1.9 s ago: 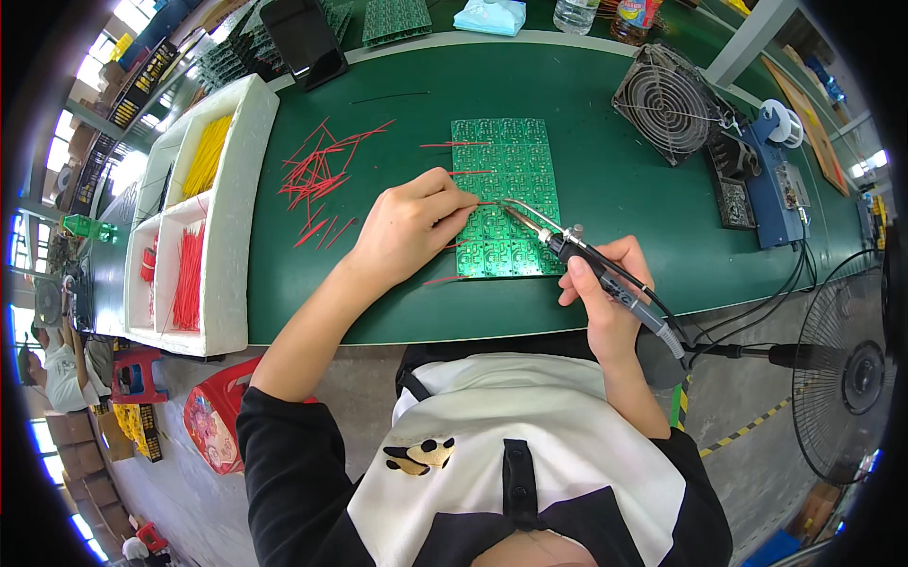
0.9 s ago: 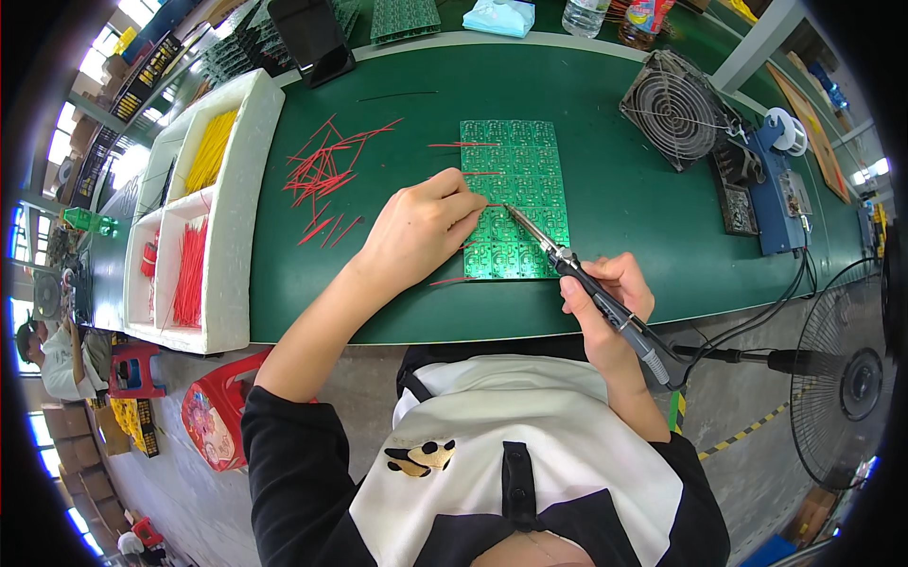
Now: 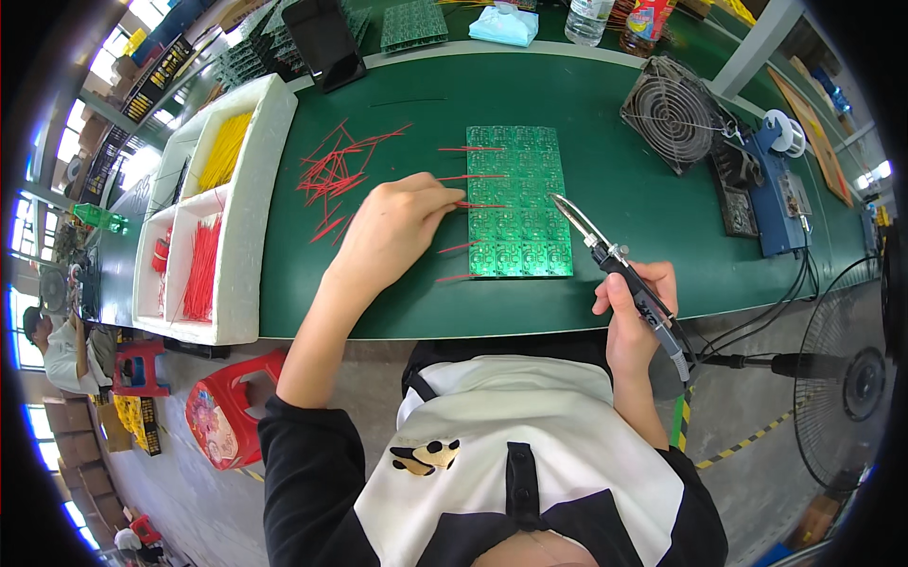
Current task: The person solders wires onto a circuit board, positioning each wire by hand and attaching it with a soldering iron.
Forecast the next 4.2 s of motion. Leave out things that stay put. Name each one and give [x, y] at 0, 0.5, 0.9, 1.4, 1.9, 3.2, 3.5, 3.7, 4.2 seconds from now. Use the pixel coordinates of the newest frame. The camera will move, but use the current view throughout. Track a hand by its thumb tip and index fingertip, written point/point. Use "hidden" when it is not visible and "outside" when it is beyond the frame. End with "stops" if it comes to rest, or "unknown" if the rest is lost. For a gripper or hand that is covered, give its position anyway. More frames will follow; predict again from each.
soldering iron: [627, 279] [608, 305] [600, 312] [594, 316] [588, 317] stops
left hand: [449, 208]/[457, 199] [483, 244]/[491, 238] [469, 247]/[476, 236] stops
right hand: [611, 277]/[628, 270] [593, 304]/[609, 295] [582, 316]/[601, 303] [577, 319]/[595, 306] [570, 321]/[587, 307] stops

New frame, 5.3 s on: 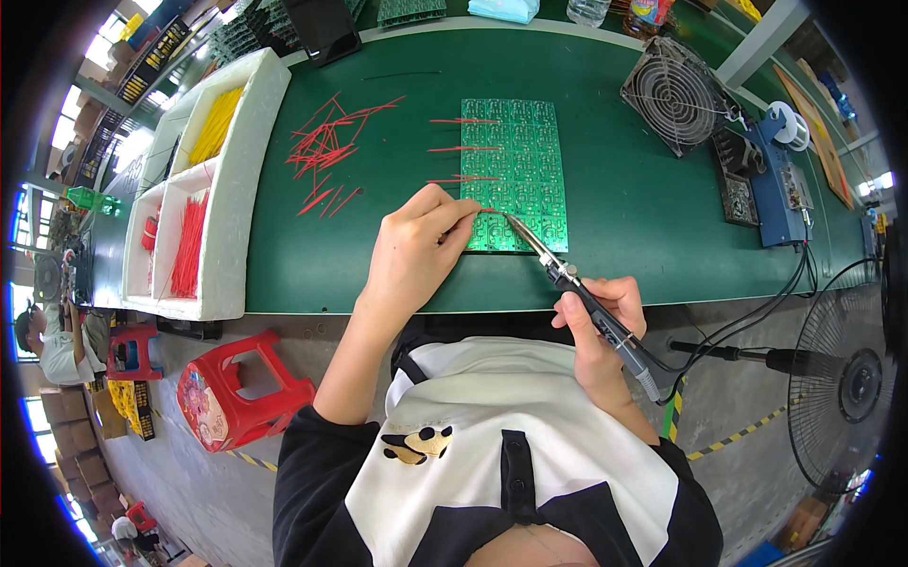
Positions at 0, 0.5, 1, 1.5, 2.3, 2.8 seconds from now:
soldering iron: [585, 298] [585, 297] [584, 295] [597, 295] [597, 320] [596, 322]
short red wire: hidden hidden hidden hidden [490, 246] [509, 243]
right hand: [565, 300]/[582, 290] [568, 300]/[585, 289] [563, 298]/[581, 289] [583, 296]/[600, 287] [587, 330]/[609, 316] [585, 332]/[607, 320]

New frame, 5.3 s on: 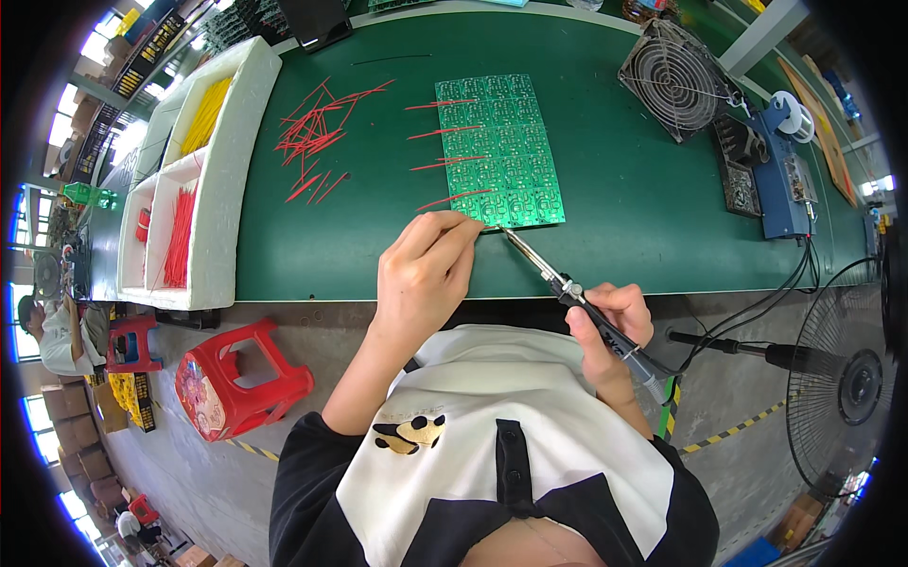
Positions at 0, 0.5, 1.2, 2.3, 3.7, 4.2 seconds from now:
soldering iron: [585, 305] [593, 302] [655, 182] [595, 94] [609, 103] [618, 118]
short red wire: hidden [490, 229] [496, 227] [458, 236] stops
short red wire: hidden hidden hidden hidden [462, 87] [481, 102]
right hand: [571, 309]/[589, 303] [582, 306]/[600, 298] [656, 183]/[665, 184] [595, 85]/[606, 98] [598, 91]/[602, 102] [614, 100]/[620, 116]

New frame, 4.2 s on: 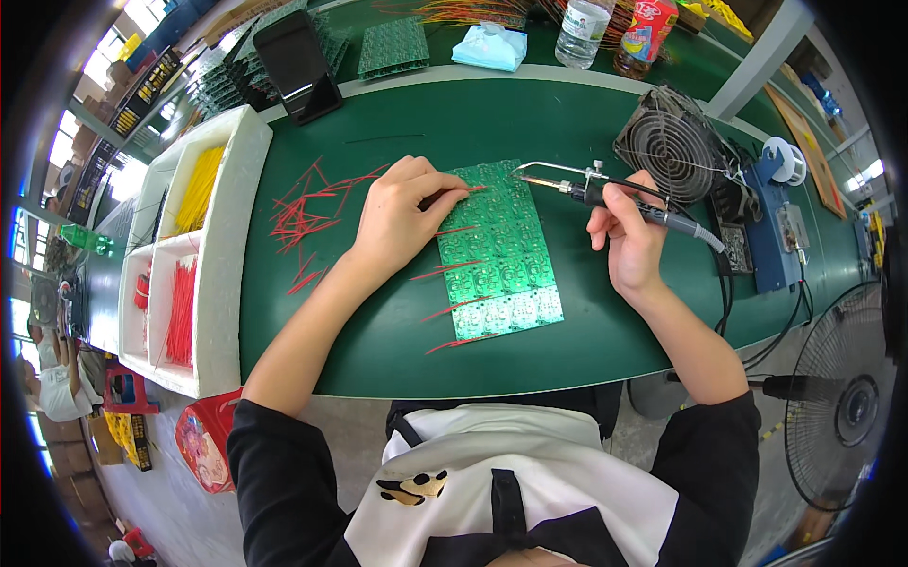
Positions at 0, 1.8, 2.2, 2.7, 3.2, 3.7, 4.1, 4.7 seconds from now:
soldering iron: [614, 203] [595, 215] [592, 215] [595, 215] [592, 215] [597, 214] [607, 208] [617, 226]
right hand: [611, 184]/[617, 199] [587, 201]/[597, 212] [585, 204]/[595, 215] [587, 204]/[597, 216] [582, 205]/[595, 218] [589, 203]/[599, 214] [601, 195]/[606, 205] [609, 214]/[614, 225]

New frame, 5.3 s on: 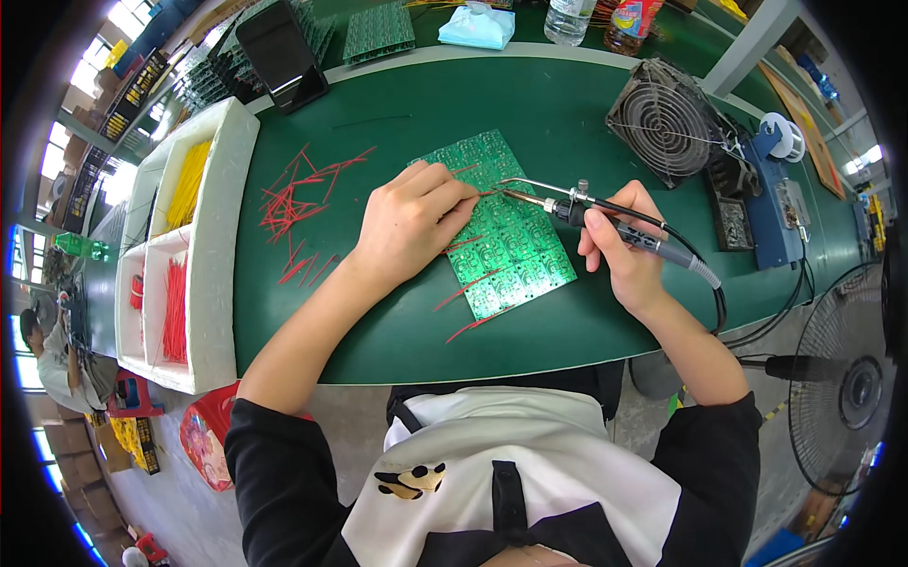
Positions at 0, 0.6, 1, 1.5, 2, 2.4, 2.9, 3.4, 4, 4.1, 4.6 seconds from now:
soldering iron: [599, 223] [600, 225] [599, 226] [596, 232] [601, 229] [603, 226] [611, 222] [613, 233] [599, 278] stops
short red wire: [487, 194] [485, 194] [484, 194] [486, 194] [487, 195] [485, 197] [461, 187] stops
right hand: [586, 213]/[603, 218] [591, 216]/[606, 223] [590, 217]/[605, 224] [587, 223]/[604, 236] [591, 226]/[600, 230] [596, 221]/[606, 222] [601, 216]/[610, 219] [595, 233]/[606, 230] [579, 270]/[593, 264] [577, 270]/[591, 266] [579, 274]/[593, 273]

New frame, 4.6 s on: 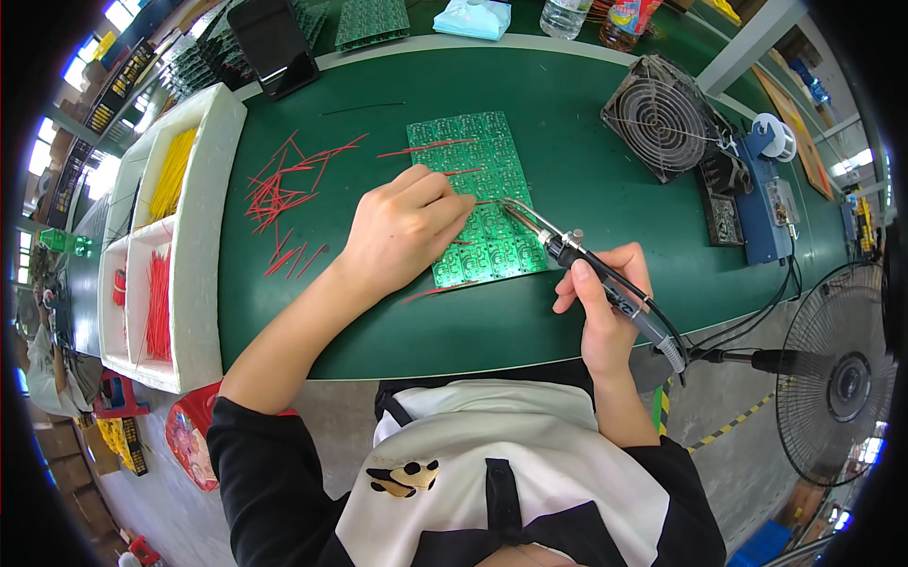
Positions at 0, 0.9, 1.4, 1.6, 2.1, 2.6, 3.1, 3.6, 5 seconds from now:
soldering iron: [592, 272] [587, 273] [584, 283] [600, 272] [592, 273] [614, 296] [602, 310] [589, 324] [588, 317]
left hand: [461, 209]/[469, 202] [463, 210]/[467, 203] [463, 211]/[467, 205] [463, 211]/[467, 205] [461, 211]/[467, 203] [428, 194]/[427, 184] [461, 235]/[463, 227] [464, 240]/[473, 234] [470, 240]/[481, 234]
right hand: [577, 265]/[590, 264] [573, 266]/[586, 267] [565, 274]/[579, 272] [583, 270]/[595, 267] [576, 267]/[589, 265] [605, 292]/[617, 287] unknown

